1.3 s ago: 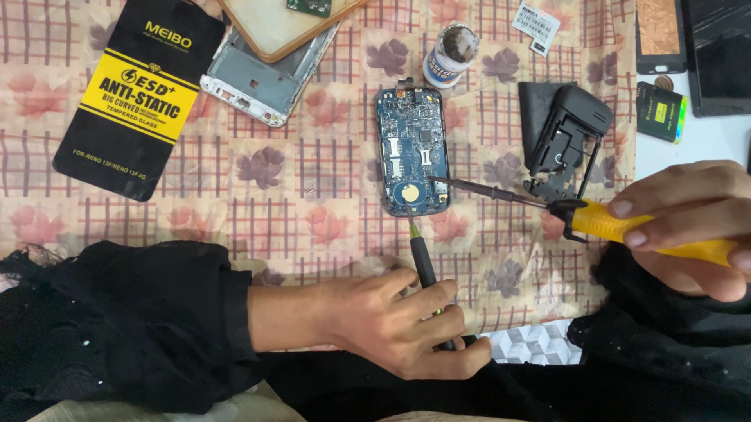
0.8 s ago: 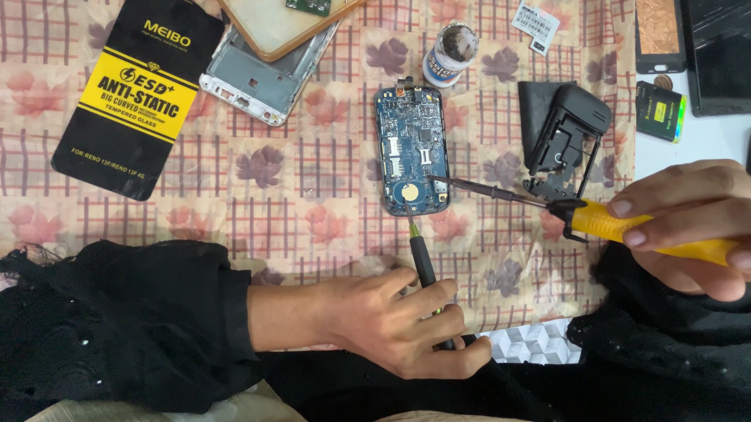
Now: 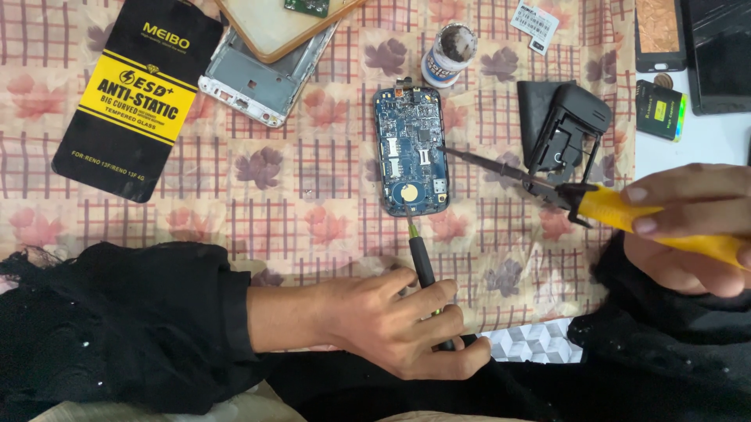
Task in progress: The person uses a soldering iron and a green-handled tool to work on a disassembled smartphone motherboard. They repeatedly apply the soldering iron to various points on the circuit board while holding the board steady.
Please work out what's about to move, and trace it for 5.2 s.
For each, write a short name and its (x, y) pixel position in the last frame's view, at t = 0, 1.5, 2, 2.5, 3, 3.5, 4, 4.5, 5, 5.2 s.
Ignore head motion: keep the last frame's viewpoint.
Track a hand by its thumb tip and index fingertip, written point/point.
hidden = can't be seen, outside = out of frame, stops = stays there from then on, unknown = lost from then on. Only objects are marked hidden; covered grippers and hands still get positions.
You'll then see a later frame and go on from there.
yellow-handled soldering iron: (614, 209) (602, 205) (597, 208) (597, 207) (594, 205) (598, 202) (597, 202) (598, 202) (611, 178) (609, 179)
green and black screwdriver: (427, 274) (426, 275) (427, 276) (425, 276) (427, 275) (426, 276) (426, 276) (423, 276) (407, 297) (385, 312)
left hand: (464, 343)/(474, 337) (465, 342)/(474, 337) (463, 334)/(476, 337) (463, 333)/(475, 336) (464, 334)/(477, 337) (464, 334)/(478, 337) (462, 343)/(475, 337) (456, 325)/(474, 332) (460, 374)/(447, 319) (426, 408)/(414, 317)
right hand: (703, 288)/(709, 243) (675, 276)/(692, 229) (680, 281)/(694, 242) (691, 288)/(702, 244) (654, 273)/(689, 232) (674, 268)/(683, 219) (670, 269)/(678, 218) (640, 248)/(691, 227) (692, 253)/(716, 203) (675, 244)/(715, 195)

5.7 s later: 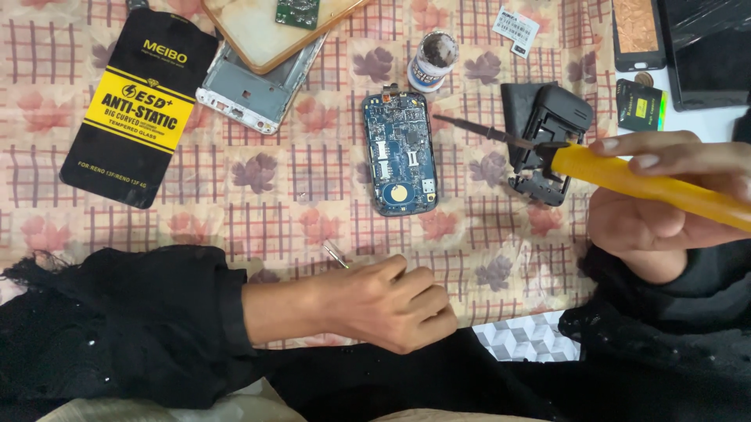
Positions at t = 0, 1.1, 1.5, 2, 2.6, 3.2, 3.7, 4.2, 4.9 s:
yellow-handled soldering iron: (593, 168) (580, 177) (577, 176) (580, 182) (565, 181) (562, 205) (553, 264) (528, 299) (533, 307)
green and black screwdriver: (371, 298) (350, 280) (337, 251) (349, 235) stops
left hand: (444, 309)/(424, 303) (392, 343)/(384, 324) (392, 322)/(377, 307) (403, 322)/(387, 303) (454, 238)/(421, 233) (605, 251)/(538, 193) (580, 268)/(574, 238) (545, 297)/(543, 273) (542, 306)/(549, 288)
right hand: (647, 214)/(734, 191) (631, 235)/(685, 196) (638, 237)/(690, 197) (639, 236)/(690, 201) (605, 238)/(650, 206) (574, 270)/(652, 273) (679, 81)/(701, 58) (715, 30)/(713, 24) (694, 35)/(712, 20)

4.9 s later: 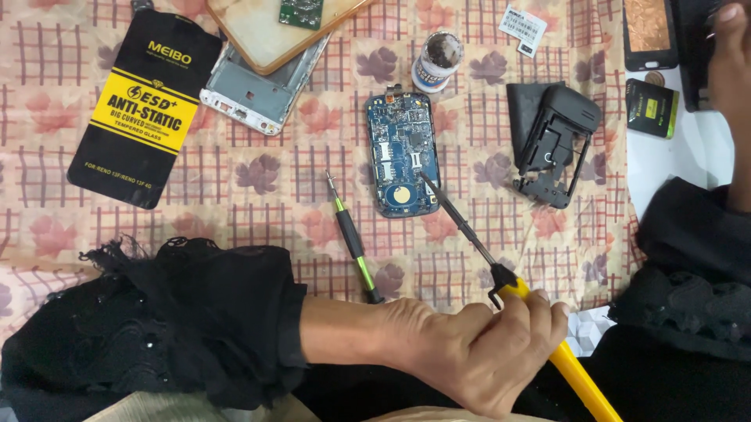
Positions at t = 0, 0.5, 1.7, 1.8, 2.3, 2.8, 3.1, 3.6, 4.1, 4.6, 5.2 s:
yellow-handled soldering iron: (530, 312) (528, 308) (548, 297) (545, 296) (558, 285) (574, 253) (579, 245) (592, 171) (586, 137) (605, 126) (612, 97)
left hand: (540, 311)/(547, 293) (540, 310)/(547, 288) (560, 315)/(576, 284) (563, 324)/(575, 284) (581, 330)/(567, 292) (592, 330)/(622, 306) (558, 350)/(596, 344) (465, 358)/(482, 322) (416, 311)/(469, 305) (419, 312)/(467, 307) (424, 309)/(466, 304)
right hand: (703, 29)/(721, 13) (690, 34)/(723, 12) (562, 284)/(605, 274) (568, 290)/(616, 281) (590, 299)/(644, 300) (559, 285)/(622, 274) (546, 262)/(611, 261) (582, 178)/(640, 165) (582, 139)/(626, 123) (608, 139)/(655, 116) (608, 106)/(661, 81)

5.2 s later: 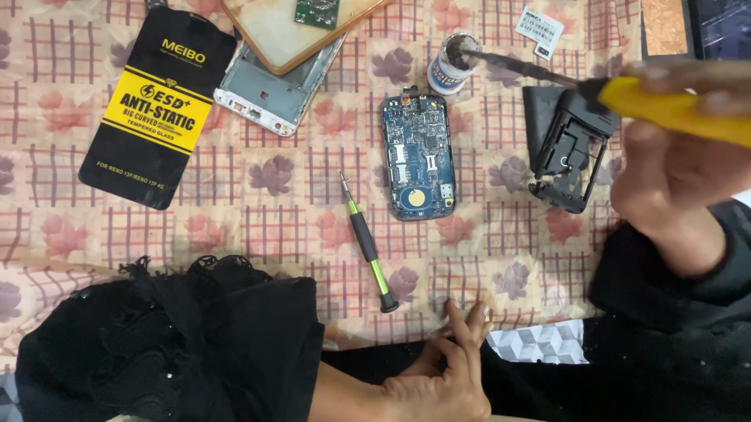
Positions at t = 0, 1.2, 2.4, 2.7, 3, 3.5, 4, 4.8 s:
yellow-handled soldering iron: (642, 103) (668, 50) (585, 130) (576, 131) (574, 132) (574, 129) (569, 132) (567, 129)
right hand: (635, 112)/(695, 88) outside/(691, 55) (694, 161)/(691, 115) (661, 164)/(634, 114) (640, 164)/(591, 136) (642, 159)/(626, 109) (629, 149)/(616, 138) (626, 140)/(616, 118)

